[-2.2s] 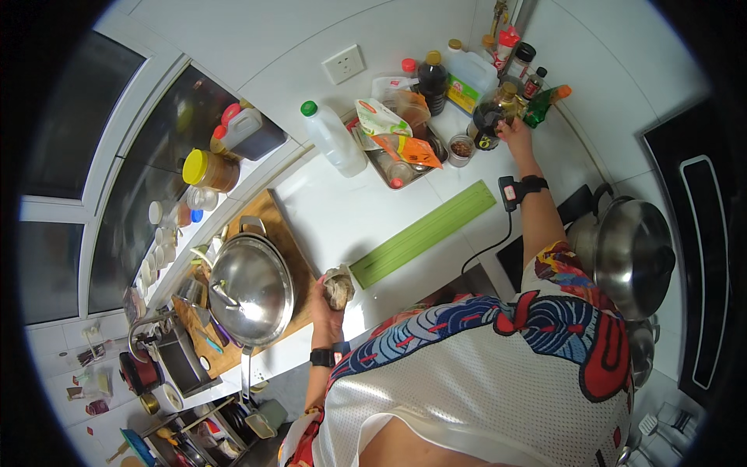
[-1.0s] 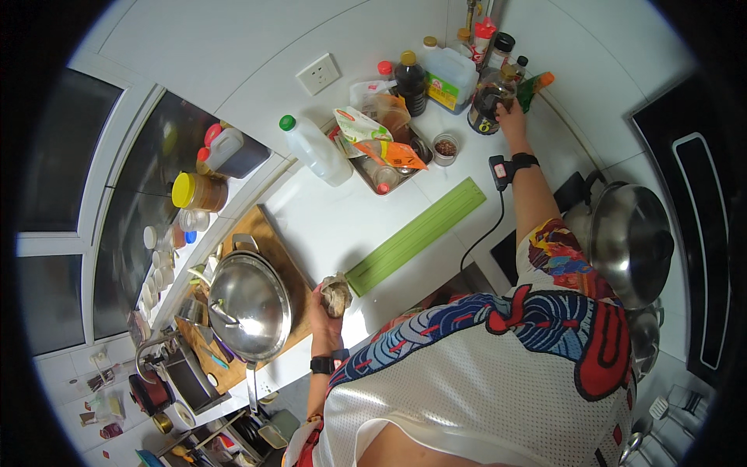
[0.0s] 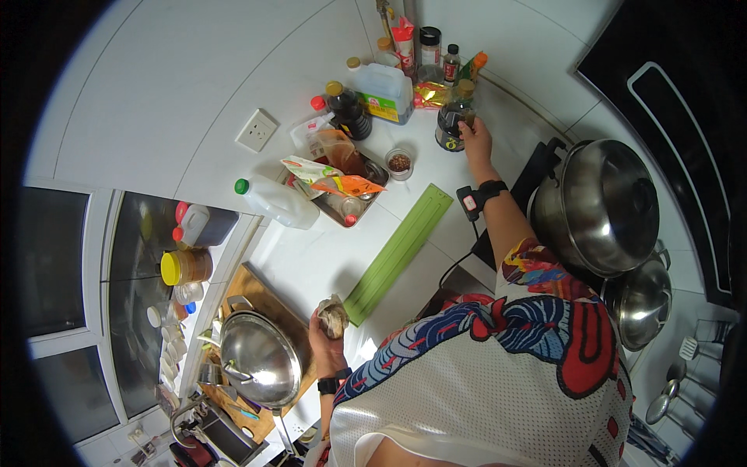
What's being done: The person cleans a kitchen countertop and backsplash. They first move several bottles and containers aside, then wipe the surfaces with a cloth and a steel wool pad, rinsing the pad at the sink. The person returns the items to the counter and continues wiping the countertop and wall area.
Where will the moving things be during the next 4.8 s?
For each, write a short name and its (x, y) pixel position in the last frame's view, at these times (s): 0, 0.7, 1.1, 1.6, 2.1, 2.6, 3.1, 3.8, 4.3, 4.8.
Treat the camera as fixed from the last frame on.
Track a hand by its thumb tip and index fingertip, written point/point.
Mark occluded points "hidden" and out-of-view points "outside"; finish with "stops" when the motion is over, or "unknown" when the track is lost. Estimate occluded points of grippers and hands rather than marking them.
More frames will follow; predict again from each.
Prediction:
crumpled beige cloth: (333, 318) (336, 324) (337, 321) (338, 316) (334, 303) (333, 309) (338, 310) stops
large dark sauce bottle with handle: (455, 119) (448, 127) (425, 123) (425, 123) (425, 123) (437, 115) (448, 82) (443, 48) (445, 55) (442, 100)
gold and red packet: (432, 95) (432, 95) (432, 95) (444, 95) (468, 118) (467, 126) stops
left hand: (315, 315)/(322, 303) (318, 321)/(326, 310) (318, 316)/(327, 305) (320, 313)/(328, 302) (316, 298)/(326, 289) (315, 304)/(325, 295) (320, 307)/(328, 297) (322, 311)/(329, 301) (323, 306)/(331, 298) (324, 304)/(333, 296)
right hand: (459, 123)/(464, 124) (452, 126)/(460, 127) (453, 119)/(456, 109) (456, 100)/(453, 99) (469, 123)/(476, 117) (434, 122)/(443, 126) (450, 79)/(453, 81) (449, 44)/(451, 48) (450, 54)/(454, 56) (452, 100)/(453, 103)

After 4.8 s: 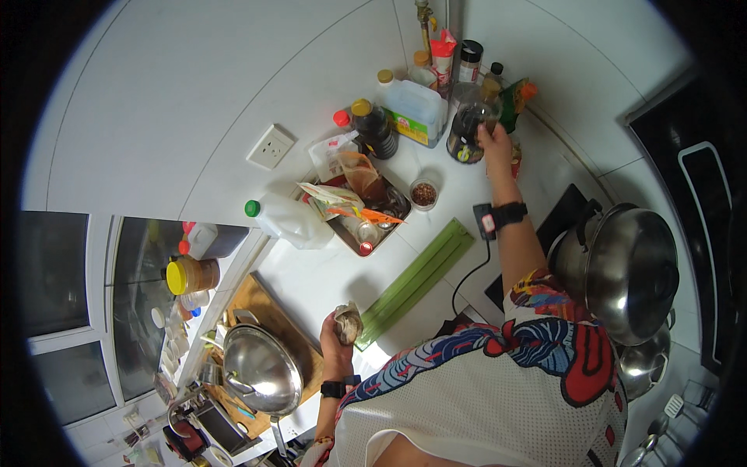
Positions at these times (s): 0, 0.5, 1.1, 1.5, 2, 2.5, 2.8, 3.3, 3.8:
large dark sauce bottle with handle: (472, 128) (454, 147) (454, 147) (454, 147) (454, 147) (454, 147) (454, 147) (454, 147) (445, 151)
round jar with gray lid: (468, 92) (468, 92) (468, 92) (456, 101) (472, 81) (390, 259) stops
right hand: (479, 126)/(479, 127) (486, 165)/(484, 157) (462, 110)/(462, 91) (468, 115)/(462, 89) (474, 86)/(484, 57) (399, 274)/(383, 238) (393, 267)/(382, 238) (485, 130)/(488, 113) (457, 151)/(461, 136)

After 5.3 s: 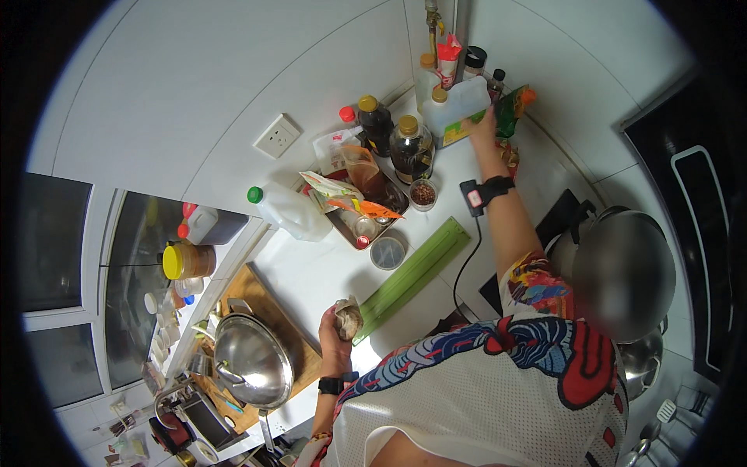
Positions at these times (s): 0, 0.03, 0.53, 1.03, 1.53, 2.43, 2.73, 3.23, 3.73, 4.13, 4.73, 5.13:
crumpled beige cloth: (347, 319) (347, 320) (344, 324) (345, 323) (345, 322) (343, 328) stops
large dark sauce bottle with handle: (411, 151) (411, 151) (411, 151) (411, 151) (413, 151) (473, 130) stops
rectangular plastic jug with green-yellow label: (458, 112) (458, 113) (461, 97) stops
dark sauce bottle with yellow cap: (376, 126) (376, 126) (376, 126) (376, 126) (376, 126) (376, 126) (377, 128) (389, 112) (393, 100) (388, 107) stops
small clear bottle with red cap: (349, 119) (349, 119) (349, 119) (349, 119) (349, 119) (349, 119) (349, 119) (349, 119) (349, 119) (352, 119) (407, 124) (428, 111)
left hand: (329, 311)/(336, 303) (329, 311)/(336, 303) (327, 316)/(334, 309) (327, 316)/(334, 309) (325, 315)/(333, 308) (326, 320)/(332, 313) (322, 326)/(330, 319) (321, 327)/(328, 318) (322, 329)/(328, 321) (321, 327)/(328, 319) stops
right hand: (462, 116)/(485, 100) (455, 119)/(483, 103) (441, 112)/(482, 94) (451, 110)/(478, 92) (429, 154)/(429, 149) (467, 132)/(478, 118) (363, 125)/(377, 91) (379, 101)/(392, 81) (393, 85)/(408, 65) (350, 119)/(343, 108) (413, 106)/(401, 98) (437, 94)/(422, 84)

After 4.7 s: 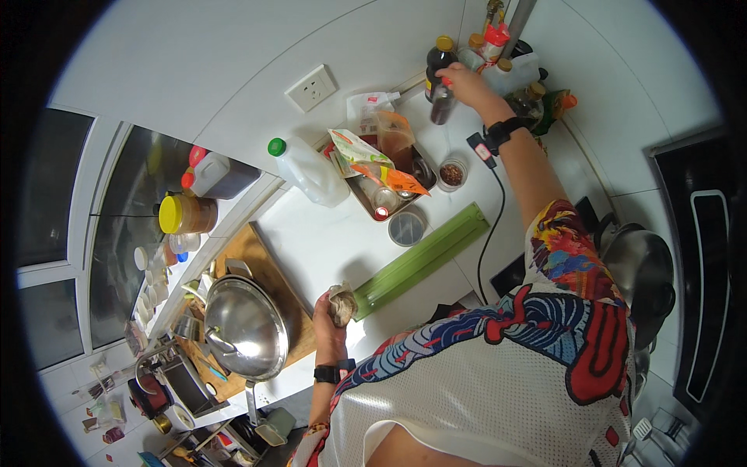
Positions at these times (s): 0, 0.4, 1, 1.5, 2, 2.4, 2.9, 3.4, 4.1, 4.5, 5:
small clear bottle with red cap: (444, 99) (467, 90) stops
clear cup of chili flakes: (452, 174) (452, 174) (456, 159) (471, 157) (497, 170) (497, 170) (497, 170) (497, 170) (492, 165) (488, 153) (491, 158)
metal tray of seasoning packets: (383, 169) (383, 169) (383, 169) (383, 169) (384, 168) (403, 159) (418, 145) (424, 137) stops
right hand: (450, 83)/(438, 74) (476, 76)/(462, 64) (457, 160)/(444, 145) (473, 152)/(462, 138) (427, 183)/(430, 178) (448, 171)/(448, 168) (458, 171)/(453, 172) (453, 158)/(449, 161) (492, 165)/(500, 148) (485, 153)/(499, 133) (323, 174)/(327, 161)

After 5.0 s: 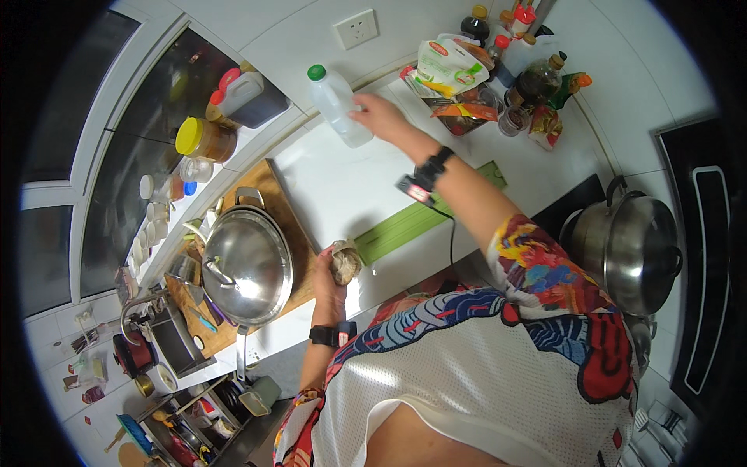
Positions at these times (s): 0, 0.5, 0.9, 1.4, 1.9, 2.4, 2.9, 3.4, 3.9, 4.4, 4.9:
crumpled beige cloth: (345, 263) (341, 274) (343, 263) (358, 240) (352, 245) (351, 253) (353, 252) (348, 255) (339, 276) stops
white plastic jug with green cap: (340, 107) (347, 106) (380, 109) (525, 133) (527, 142) (508, 134) (506, 127) (465, 126) (381, 90) (390, 83) (395, 81)
left hand: (327, 255)/(334, 246) (321, 265)/(328, 258) (328, 252)/(335, 243) (342, 227)/(352, 220) (336, 234)/(346, 226) (335, 241)/(343, 234) (337, 242)/(345, 234) (332, 249)/(338, 240) (323, 272)/(326, 262) stops
right hand: (354, 113)/(358, 103) (341, 105)/(346, 103) (380, 105)/(378, 102) (521, 130)/(515, 127) (533, 133)/(533, 137) (502, 128)/(505, 130) (503, 115)/(500, 121) (481, 107)/(477, 118) (386, 78)/(390, 84) (398, 67)/(402, 75) (399, 70)/(416, 56)

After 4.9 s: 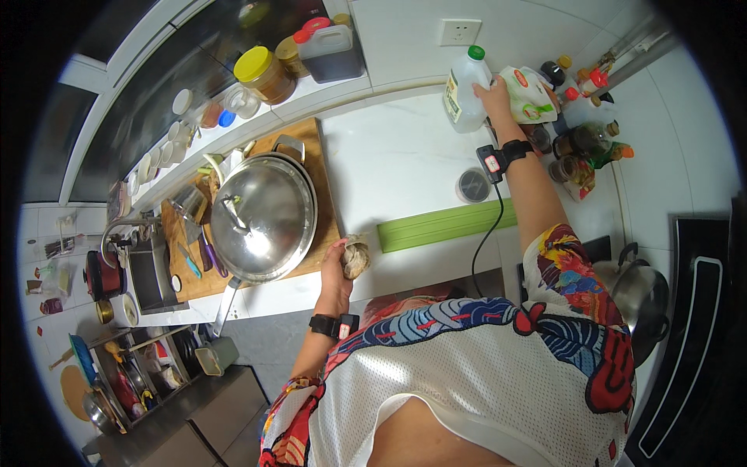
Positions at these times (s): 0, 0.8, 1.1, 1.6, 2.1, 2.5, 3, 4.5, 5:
crumpled beige cloth: (355, 257) (350, 257) (345, 261) (356, 248) (368, 243) (374, 241) (376, 235) (379, 237) (372, 230)
round jar with gray lid: (474, 184) (474, 184) (474, 184) (481, 180) (559, 129) (554, 122) (553, 120) (547, 127) hidden
white plastic jug with green cap: (467, 91) (343, 139) (339, 147) stops
left hand: (340, 249)/(347, 239) (335, 250)/(343, 240) (330, 252)/(337, 243) (343, 234)/(352, 229) (355, 228)/(364, 222) (360, 226)/(368, 222) (363, 219)/(372, 216) (365, 220)/(373, 217) (358, 215)/(366, 210)
right hand: (473, 83)/(491, 76) (344, 138)/(356, 110) (400, 169)/(404, 140) (472, 194)/(481, 165) (551, 142)/(563, 116) (547, 127)/(552, 107) (548, 123)/(550, 107) (544, 130)/(544, 122) (513, 170)/(506, 160)

